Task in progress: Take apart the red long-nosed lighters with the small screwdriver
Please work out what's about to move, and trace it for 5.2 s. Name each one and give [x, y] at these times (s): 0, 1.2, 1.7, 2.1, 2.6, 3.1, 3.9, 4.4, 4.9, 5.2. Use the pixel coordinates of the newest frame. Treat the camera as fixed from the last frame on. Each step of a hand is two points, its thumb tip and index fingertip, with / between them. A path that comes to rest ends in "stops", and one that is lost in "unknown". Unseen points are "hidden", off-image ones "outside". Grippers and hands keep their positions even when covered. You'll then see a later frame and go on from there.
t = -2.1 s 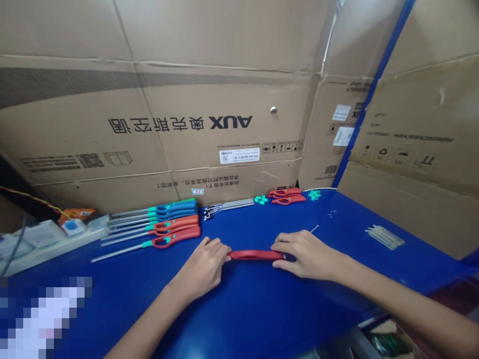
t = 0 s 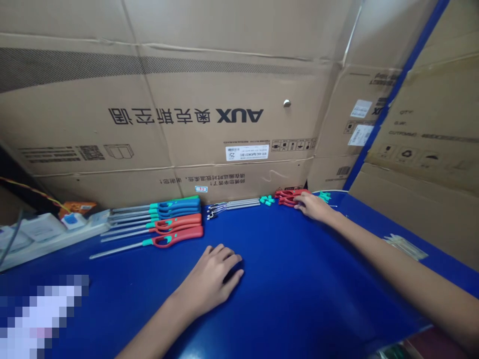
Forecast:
small screwdriver: [320, 207] [282, 211] [279, 223] [272, 224] [277, 225] [275, 226] [273, 230] stops
red long-nosed lighter body: [178, 236] [247, 252] [251, 253] [252, 253] [252, 254] [248, 252] [248, 257] stops
red lighter casing half: [180, 235] [249, 251] [253, 252] [253, 252] [253, 253] [249, 251] [249, 256] stops
green nozzle collar: [147, 242] hidden hidden hidden hidden [220, 259] [218, 265] stops
green lighter trigger: [169, 238] [237, 251] [240, 251] [240, 251] [241, 251] hidden hidden hidden hidden hidden
metal nozzle tube with wires: [117, 250] [186, 262] [192, 260] [192, 260] [192, 260] [195, 259] [193, 268] stops
left hand: [239, 269]/[242, 264] [227, 249]/[229, 240] [235, 257]/[237, 250] [235, 257]/[237, 257] [234, 258]/[235, 258] [273, 258]/[268, 250] stops
right hand: [296, 205]/[293, 203] [275, 202]/[277, 211] [272, 209]/[278, 218] [267, 220]/[266, 213] [275, 224]/[269, 213] [276, 225]/[269, 218] [269, 233]/[264, 221] [273, 229]/[265, 214] [275, 230]/[264, 212] [269, 234]/[264, 222]

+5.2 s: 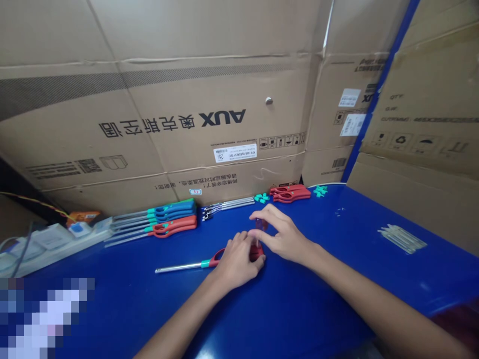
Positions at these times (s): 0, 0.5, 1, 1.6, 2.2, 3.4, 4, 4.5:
small screwdriver: [259, 228] [260, 228] [259, 228] [259, 229] [259, 229] [271, 214] [279, 217] [268, 227]
red long-nosed lighter body: [238, 255] [238, 256] [239, 255] [239, 255] [239, 256] [236, 262] [243, 267] [243, 267]
red lighter casing half: [239, 254] [240, 255] [241, 254] [240, 254] [240, 255] [237, 261] [246, 266] [246, 266]
left hand: [261, 256]/[258, 248] [261, 256]/[258, 249] [261, 256]/[257, 250] [261, 256]/[258, 248] [261, 256]/[258, 250] [261, 254]/[258, 260] [254, 234]/[254, 247] [250, 229]/[254, 238]
right hand: [254, 232]/[249, 220] [258, 226]/[249, 217] [261, 229]/[249, 211] [257, 230]/[248, 216] [258, 228]/[248, 213] [268, 213]/[265, 195] [269, 225]/[265, 221] [266, 224]/[264, 228]

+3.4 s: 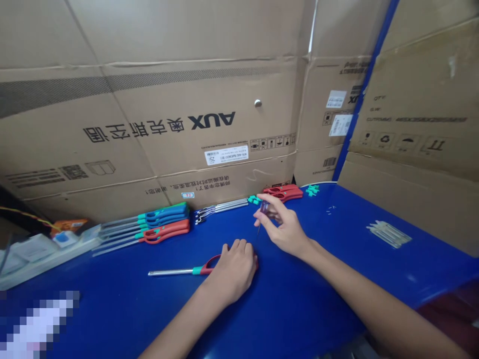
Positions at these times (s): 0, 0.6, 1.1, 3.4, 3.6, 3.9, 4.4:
small screwdriver: [261, 215] [270, 218] [260, 228] hidden hidden hidden hidden
red long-nosed lighter body: [228, 265] [235, 270] [235, 270] hidden [361, 275] [337, 264] [246, 257]
red lighter casing half: [230, 264] [238, 269] [238, 269] hidden [361, 274] [337, 262] [246, 256]
green nozzle collar: [197, 270] [193, 274] [193, 274] [240, 228] [257, 199] hidden hidden
metal nozzle tube with wires: [171, 272] [169, 275] [169, 275] hidden [299, 239] [281, 240] [193, 252]
left hand: [254, 256]/[252, 262] [246, 236]/[247, 249] [242, 231]/[246, 240] [241, 231]/[243, 227] [259, 204]/[258, 200] [247, 215]/[247, 209] [214, 256]/[217, 248]
right hand: [259, 215]/[255, 197] [260, 227]/[257, 223] [258, 225]/[256, 229] unknown

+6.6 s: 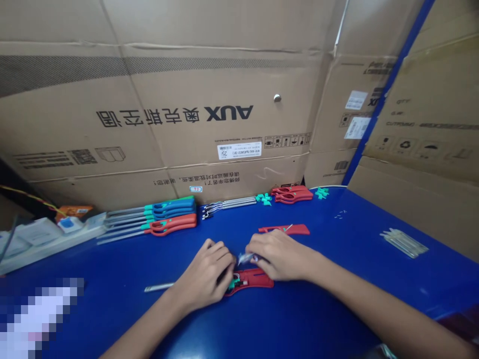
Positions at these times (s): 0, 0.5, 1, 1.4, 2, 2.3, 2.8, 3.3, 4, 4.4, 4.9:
small screwdriver: [270, 245] [433, 240] [425, 251] [286, 250] [258, 263] [256, 258] [276, 234] [337, 193] [282, 216] [271, 215] [261, 210]
red long-nosed lighter body: [251, 279] [245, 274] [242, 273] [247, 269] [240, 275] [241, 269] [298, 251] stops
clear fuel tank: [249, 258] [393, 230] [398, 236] hidden hidden hidden hidden hidden hidden hidden hidden
green lighter trigger: [234, 281] [229, 278] [225, 275] [235, 270] [233, 272] [234, 260] [253, 234] [322, 190] hidden hidden hidden
metal nozzle tube with wires: [172, 285] [175, 274] [172, 274] [185, 276] [180, 283] [190, 273] [227, 259] [222, 260] [209, 236] [241, 217] [237, 209]
left hand: [230, 265]/[231, 272] [233, 267]/[236, 266] [219, 277]/[226, 262] [222, 281]/[227, 271] [226, 264]/[227, 273] [227, 261]/[231, 254] [227, 264]/[229, 265] [218, 262]/[220, 265] [211, 232]/[209, 232] [229, 249]/[230, 248] [234, 272]/[242, 269]
right hand: [262, 254]/[255, 253] [392, 231]/[390, 227] [385, 238]/[388, 243] [267, 256]/[266, 254] [240, 277]/[240, 274] [241, 265]/[239, 263] [255, 241]/[259, 240] [320, 193]/[323, 196] [262, 220]/[261, 219] [249, 218]/[249, 217] [242, 213]/[243, 206]

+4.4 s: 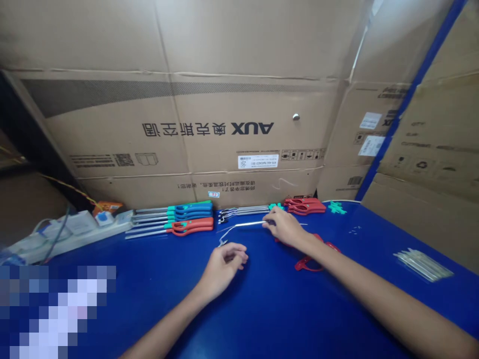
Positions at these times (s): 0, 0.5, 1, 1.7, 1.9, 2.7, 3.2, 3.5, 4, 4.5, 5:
small screwdriver: [287, 224] [275, 218] [302, 222] [295, 239] [327, 236] [328, 275] [280, 267] [283, 265] [281, 265] [279, 267] [293, 254]
red long-nosed lighter body: [312, 262] [312, 262] [312, 262] [312, 262] [312, 262] [306, 276] [256, 271] [256, 267] [257, 269] [255, 270] [258, 257]
red lighter casing half: [301, 239] [301, 239] [301, 239] [276, 240] [305, 236] [306, 273] [256, 268] [257, 264] [257, 266] [256, 267] [258, 253]
metal nozzle tube with wires: [257, 223] [252, 216] stops
left hand: [248, 252]/[247, 252] [252, 275]/[259, 274] [249, 273]/[256, 274] [261, 288]/[267, 277] [255, 283]/[262, 275] [274, 270]/[279, 267] [234, 269]/[237, 267] [234, 265]/[237, 262] [234, 265]/[235, 266] [231, 266]/[231, 269] [231, 255]/[233, 263]
right hand: [265, 225]/[264, 224] [256, 220]/[257, 214] [297, 232]/[292, 232] [279, 240]/[273, 230] [311, 238]/[300, 227] [310, 282]/[296, 267] [262, 272]/[253, 259] [263, 272]/[256, 258] [261, 273]/[256, 262] [260, 274]/[256, 268] [277, 259]/[270, 255]

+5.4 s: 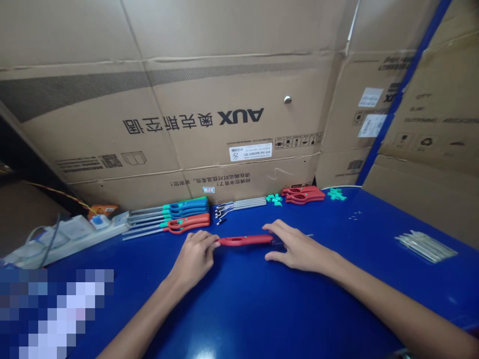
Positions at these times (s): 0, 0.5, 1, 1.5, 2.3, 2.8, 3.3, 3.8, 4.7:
small screwdriver: [286, 240] [264, 267] [264, 267] [264, 267] [268, 257] [288, 235] [288, 257] [292, 227] [289, 231]
red long-nosed lighter body: [247, 242] [255, 244] [309, 214] [309, 207] [316, 205] stops
red lighter casing half: [247, 238] [255, 242] [309, 212] [309, 205] [316, 203] stops
orange-red long-nosed lighter: [188, 224] [188, 224] [188, 224] [188, 223] [211, 230] [249, 259] [247, 258] [249, 260] [250, 262]
left hand: [215, 241]/[221, 243] [225, 244]/[230, 246] [235, 258]/[239, 259] [201, 235]/[201, 232] [204, 232]/[204, 233] [236, 262]/[237, 251] [235, 264]/[238, 253] [237, 267]/[240, 255] [239, 270]/[240, 255]
right hand: [268, 254]/[262, 235] [258, 256]/[249, 249] [313, 217]/[308, 224] [311, 209]/[305, 209] [280, 247]/[282, 251] [277, 227]/[282, 228] [290, 279]/[287, 253] [293, 220]/[291, 218] [289, 222]/[288, 224]

